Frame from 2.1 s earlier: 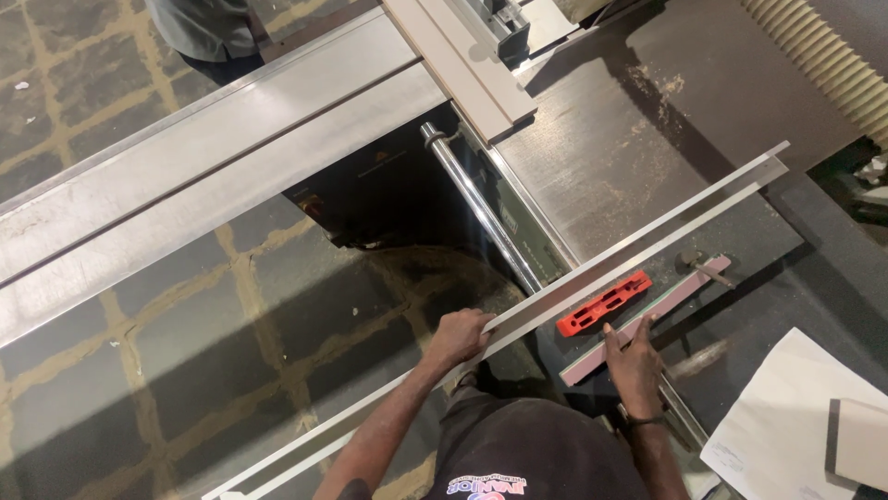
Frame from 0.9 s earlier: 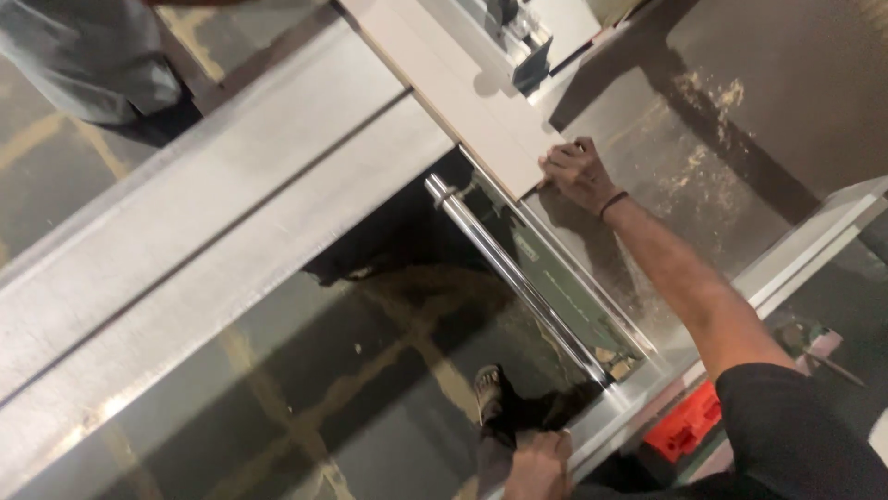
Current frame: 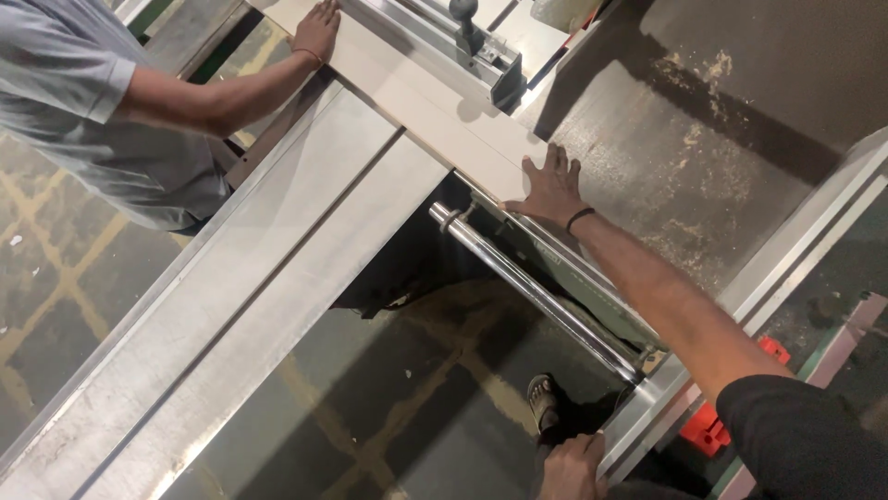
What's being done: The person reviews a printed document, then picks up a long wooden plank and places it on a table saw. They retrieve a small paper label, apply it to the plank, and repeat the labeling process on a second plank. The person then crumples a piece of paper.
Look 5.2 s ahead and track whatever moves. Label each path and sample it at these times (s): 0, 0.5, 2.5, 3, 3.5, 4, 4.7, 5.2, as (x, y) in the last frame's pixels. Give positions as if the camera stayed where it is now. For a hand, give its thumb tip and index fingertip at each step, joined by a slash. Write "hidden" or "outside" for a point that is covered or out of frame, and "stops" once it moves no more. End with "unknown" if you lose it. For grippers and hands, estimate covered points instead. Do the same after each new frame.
long pale wooden plank: (416, 97) (418, 89) hidden hidden outside stops
small wooden offcuts: hidden hidden (681, 81) (699, 85) hidden hidden hidden hidden
right hand: (497, 210)/(522, 155) (495, 208)/(519, 155) (658, 133)/(693, 85) (685, 119)/(735, 61) (673, 189)/(676, 159) outside outside outside

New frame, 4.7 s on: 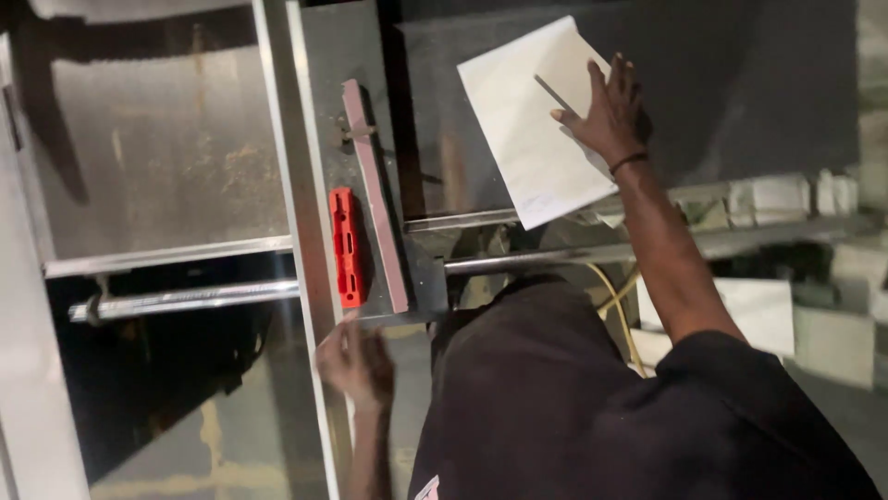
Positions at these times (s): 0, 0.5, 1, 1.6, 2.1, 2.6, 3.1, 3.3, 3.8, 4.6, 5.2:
long pale wooden plank: outside outside outside outside (186, 254) (218, 279) (301, 305) (381, 284) (485, 195) (469, 168) (469, 168)
long pale wooden plank: hidden hidden hidden (77, 293) (182, 282) (227, 292) (320, 307) (393, 289) (477, 207) hidden hidden
white label backing sheet: (534, 125) (534, 125) (534, 125) (534, 125) (534, 125) (555, 120) (587, 99) (591, 100) (587, 106) (574, 118) (564, 129)
small rectangular wooden block: (574, 75) (630, 53) (682, 58) stops
left hand: (377, 329)/(355, 314) (512, 273)/(505, 250) (190, 426)/(155, 430) (133, 461)/(38, 496) (138, 344)/(81, 292) (157, 405)/(98, 381) (306, 395)/(252, 372) (389, 372)/(331, 362) (479, 244)/(427, 259) (587, 222)/(575, 188) (552, 228)/(556, 219)
right hand: (552, 113)/(592, 55) (603, 96)/(635, 55) (537, 90)/(543, 70) (374, 357)/(367, 356) (396, 353)/(390, 347) (495, 190)/(501, 155) (528, 170)/(533, 137) (532, 179)/(535, 146) (575, 208)/(572, 178) (623, 172)/(648, 150) (639, 152)/(633, 143)

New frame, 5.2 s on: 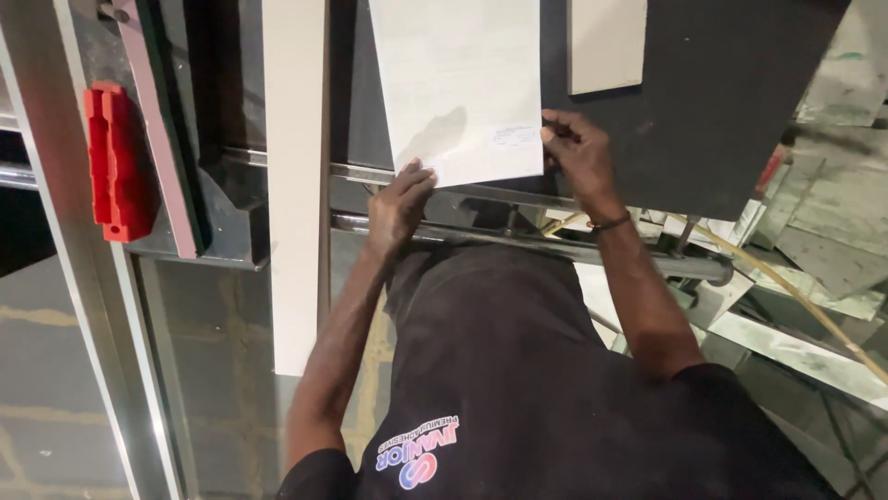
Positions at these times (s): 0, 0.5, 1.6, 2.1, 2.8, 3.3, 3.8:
white label backing sheet: (461, 76) (462, 90) (473, 93) (490, 60) (480, 58) stops
small white printed label: (511, 136) (511, 136) (512, 140) (499, 194) (251, 192) (269, 129) (343, 104)
left hand: (428, 187)/(432, 179) (437, 192)/(432, 190) (475, 178)/(450, 91) (487, 165)/(464, 89) (383, 211)/(365, 187) (373, 221)/(359, 194) (379, 177)/(351, 149)
right hand: (546, 129)/(546, 113) (550, 128)/(551, 112) (532, 140)/(537, 135) (526, 175)/(530, 175) (283, 163)/(271, 165) (298, 96)/(288, 98) (351, 78)/(349, 65)

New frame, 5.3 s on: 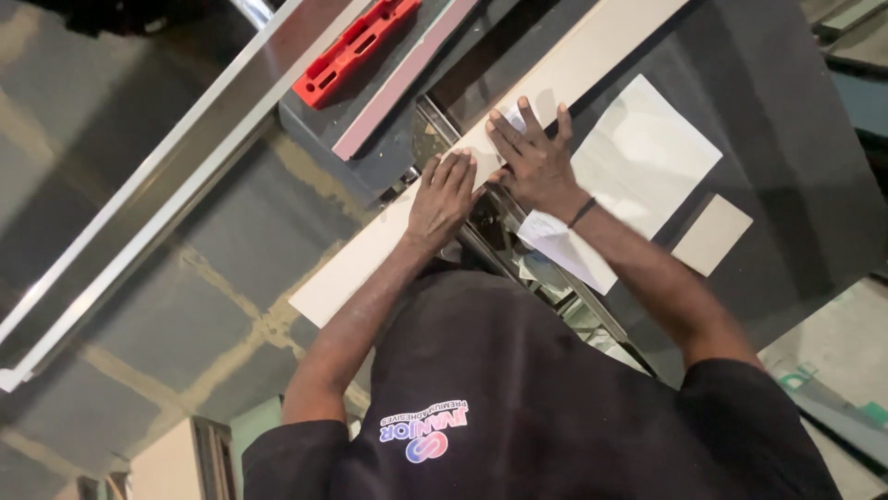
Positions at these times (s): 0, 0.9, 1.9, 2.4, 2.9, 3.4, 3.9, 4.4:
long pale wooden plank: (527, 111) (541, 133) (313, 52) outside hidden hidden hidden hidden
white label backing sheet: (627, 181) (627, 181) (627, 181) (627, 181) (627, 181) (609, 193) (602, 200) (598, 200)
left hand: (482, 190)/(471, 158) (480, 190)/(455, 143) (187, 319)/(106, 376) (35, 186)/(53, 183) outside (484, 213)/(479, 204) (515, 231)/(511, 224) (517, 242)/(518, 224)
right hand: (490, 171)/(494, 124) (511, 146)/(507, 137) (327, 17)/outside (371, 108)/(361, 91) (568, 253)/(578, 245) (525, 259)/(535, 247) (534, 261)/(545, 255) (532, 243)/(546, 231)

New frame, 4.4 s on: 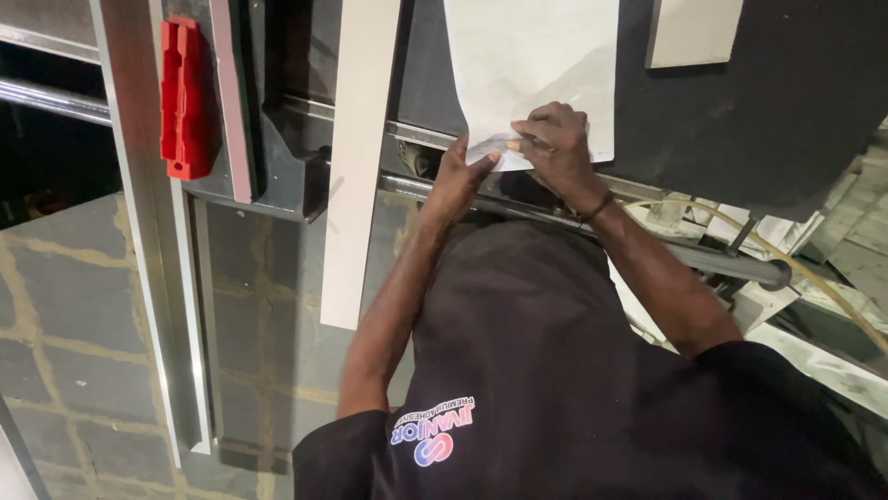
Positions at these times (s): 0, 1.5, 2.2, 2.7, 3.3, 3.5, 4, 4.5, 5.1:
long pale wooden plank: (362, 90) (362, 90) (362, 90) (362, 90) (362, 90) (362, 90) (362, 90) (355, 71) (354, 57)
white label backing sheet: (534, 62) (558, 2) (542, 17) stops
small white printed label: (495, 147) (463, 232) (250, 120) (299, 88) (245, 107) (244, 112) (194, 127) stops
left hand: (498, 155)/(496, 134) (504, 78)/(504, 96) (425, 167)/(402, 141) (435, 135)/(414, 115) (436, 111)/(419, 76) (428, 124)/(417, 84) (430, 239)/(371, 230) (416, 252)/(361, 249) (397, 269)/(355, 261)
right hand: (511, 148)/(516, 127) (551, 180)/(551, 174) (373, 64)/(364, 61) (423, 21)/(424, 5) (413, 16)/(411, 2) (428, 46)/(408, 27) (428, 62)/(406, 11) (420, 132)/(392, 90) (439, 48)/(437, 12)

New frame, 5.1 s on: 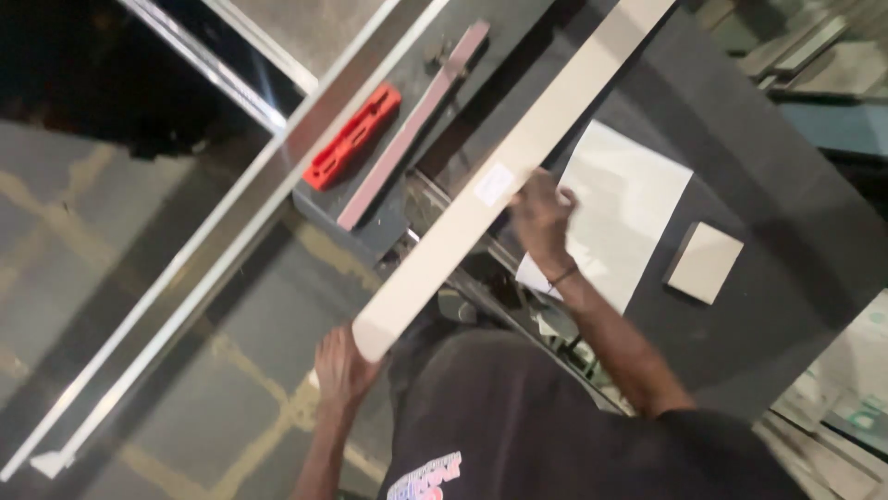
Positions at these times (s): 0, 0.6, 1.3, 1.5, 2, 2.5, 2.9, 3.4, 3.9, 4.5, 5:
long pale wooden plank: (499, 178) (447, 164) (264, 68) outside outside outside hidden hidden hidden hidden hidden
white label backing sheet: (610, 219) (610, 219) (610, 219) (610, 219) (595, 219) (603, 229) (576, 242) (557, 195) (576, 180) (538, 174) (503, 191)
small rectangular wooden block: (705, 262) (705, 262) (705, 262) (705, 262) (705, 262) (714, 260) (714, 283) (709, 273) stops
left hand: (387, 347)/(353, 322) (361, 376)/(305, 350) (187, 305)/(132, 266) (215, 159)/(182, 134) (445, 90)/(441, 85) (563, 173)/(579, 144) (507, 205)/(510, 190) (497, 231)/(512, 194) (545, 279)/(552, 221) (523, 202)/(519, 191) (515, 194)/(502, 165)
right hand: (515, 198)/(526, 176) (456, 152)/(452, 144) (358, 123)/(353, 109) (439, 205)/(429, 197) (574, 274)/(623, 279) (644, 253)/(705, 254) (676, 264)/(732, 266) (589, 195)/(607, 162) (576, 153)/(569, 142) (526, 190)/(522, 171) (513, 224)/(507, 180)

